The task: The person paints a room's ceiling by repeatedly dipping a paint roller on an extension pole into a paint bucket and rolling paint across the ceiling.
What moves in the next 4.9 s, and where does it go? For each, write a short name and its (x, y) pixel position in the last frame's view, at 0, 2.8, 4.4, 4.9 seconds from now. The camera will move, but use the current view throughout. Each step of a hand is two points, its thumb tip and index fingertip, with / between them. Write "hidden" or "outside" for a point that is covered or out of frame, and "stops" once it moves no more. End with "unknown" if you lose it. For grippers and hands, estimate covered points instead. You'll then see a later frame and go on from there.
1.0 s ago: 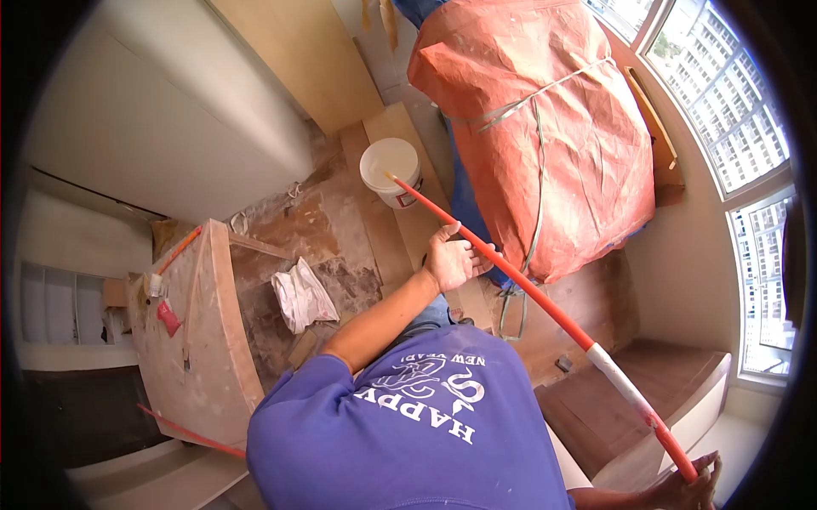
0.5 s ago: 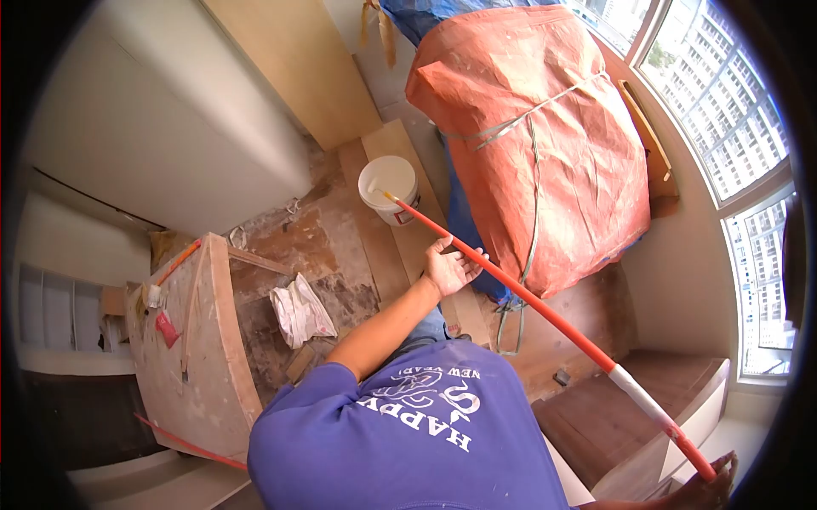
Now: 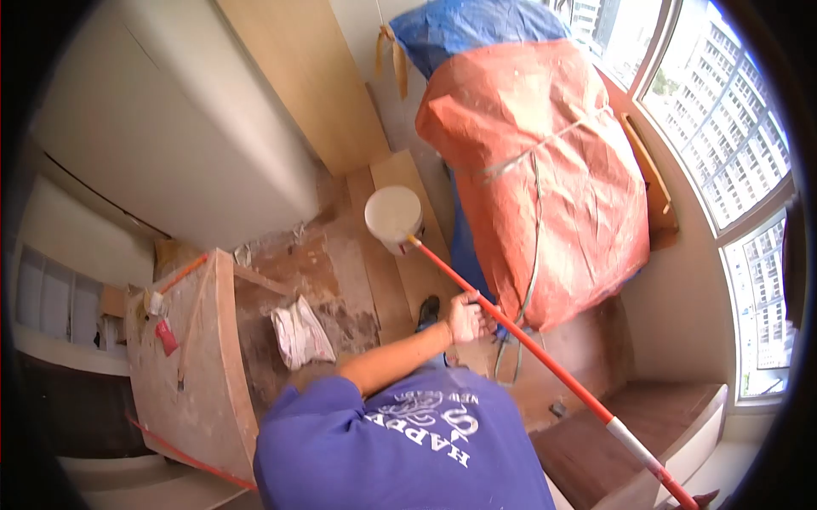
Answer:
paint roller on orange extension pole: (536, 349) outside outside outside
left hand: (478, 291)/(496, 304) outside outside (311, 60)/(330, 4)

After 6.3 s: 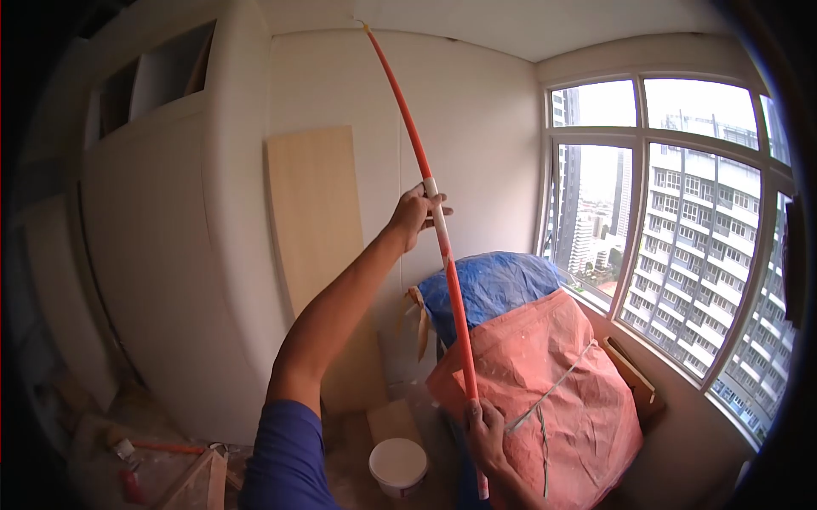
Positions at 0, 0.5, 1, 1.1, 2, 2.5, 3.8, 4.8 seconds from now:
paint roller on orange extension pole: (424, 166) (408, 151) (450, 206) (473, 237) (501, 240) (518, 242) (457, 165) (603, 343)
left hand: (438, 196)/(440, 188) (420, 167)/(423, 166) (468, 254)/(472, 238) (497, 318)/(495, 274) unknown
right hand: (474, 401)/(469, 419) (458, 353)/(450, 370) (491, 452)/(485, 460) (502, 488)/(496, 495) unknown

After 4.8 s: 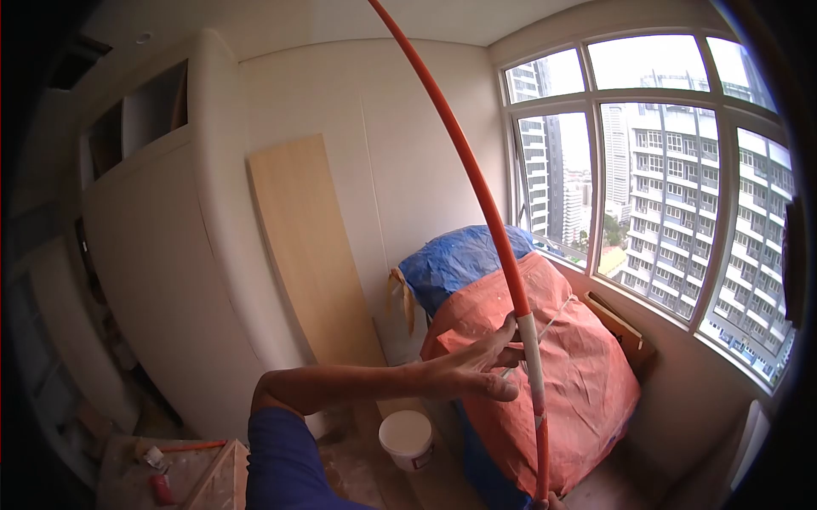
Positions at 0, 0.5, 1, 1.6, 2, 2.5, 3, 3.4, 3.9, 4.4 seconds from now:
paint roller on orange extension pole: (509, 265) (459, 233) (379, 174) (350, 153) (369, 176) (440, 248) (459, 291) (408, 234) (349, 175) (335, 157)
left hand: (512, 394)/(519, 316) (463, 325)/(482, 275) (385, 181)/(395, 188) (358, 154)/(365, 162) (372, 194)/(385, 193) (418, 368)/(457, 288) (436, 450)/(470, 344) (399, 315)/(428, 266) (352, 186)/(362, 190) (339, 159)/(350, 167)
right hand: (542, 501)/(538, 503) (519, 478)/(520, 483) (450, 356)/(450, 367) (405, 303)/(407, 314) (435, 370)/(434, 379) (497, 496)/(494, 500) outside (477, 485)/(474, 488) (409, 365)/(411, 372) (385, 310)/(387, 321)

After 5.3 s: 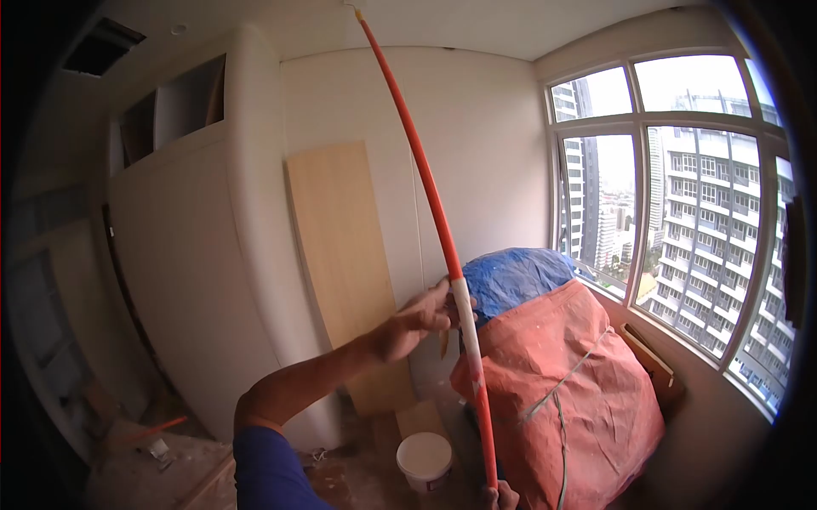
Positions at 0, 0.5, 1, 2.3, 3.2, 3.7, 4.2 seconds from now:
paint roller on orange extension pole: (448, 245) (493, 282) (545, 327) (428, 172) (589, 296) (556, 356) (515, 412)

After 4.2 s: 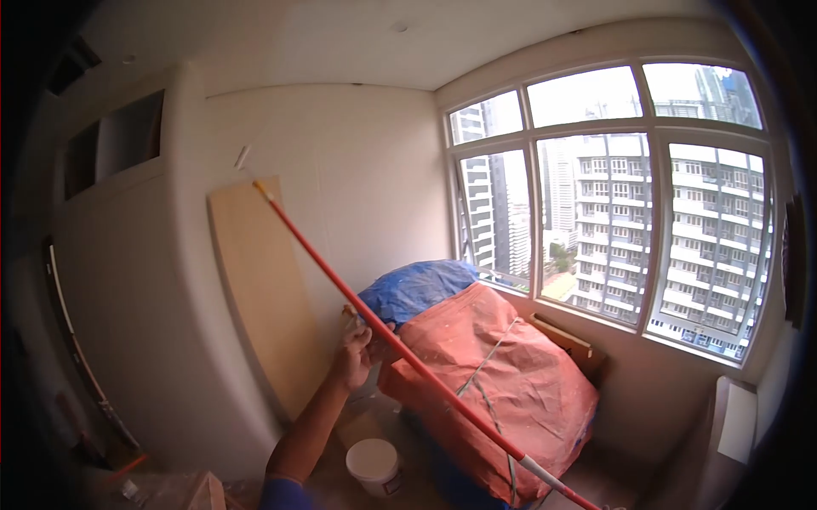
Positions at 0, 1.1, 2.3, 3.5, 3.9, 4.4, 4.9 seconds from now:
paint roller on orange extension pole: (419, 366) (465, 430) (414, 431) (436, 449) (490, 474) (522, 488) (529, 467)
left hand: (367, 331)/(380, 325) (405, 412)/(414, 414) (412, 445)/(416, 447) (416, 455)/(421, 457) (442, 471)/(447, 473) (458, 484)/(463, 484) (467, 473)/(471, 473)
right hand: (613, 505)/outside (699, 402)/(708, 416) (519, 352)/(529, 366) (579, 387)/(582, 398) (653, 424)/(654, 434) (659, 445)/(663, 455) (649, 416)/(655, 422)

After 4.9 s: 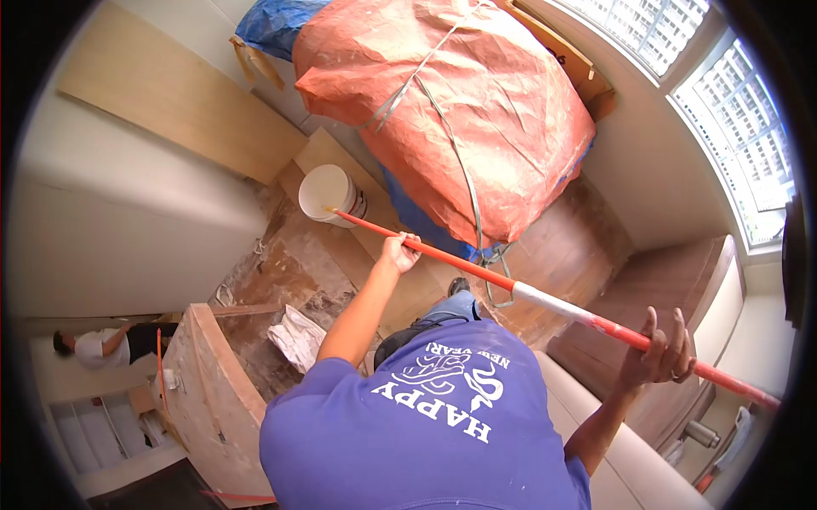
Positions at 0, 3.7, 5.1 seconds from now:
paint roller on orange extension pole: (470, 268) hidden outside

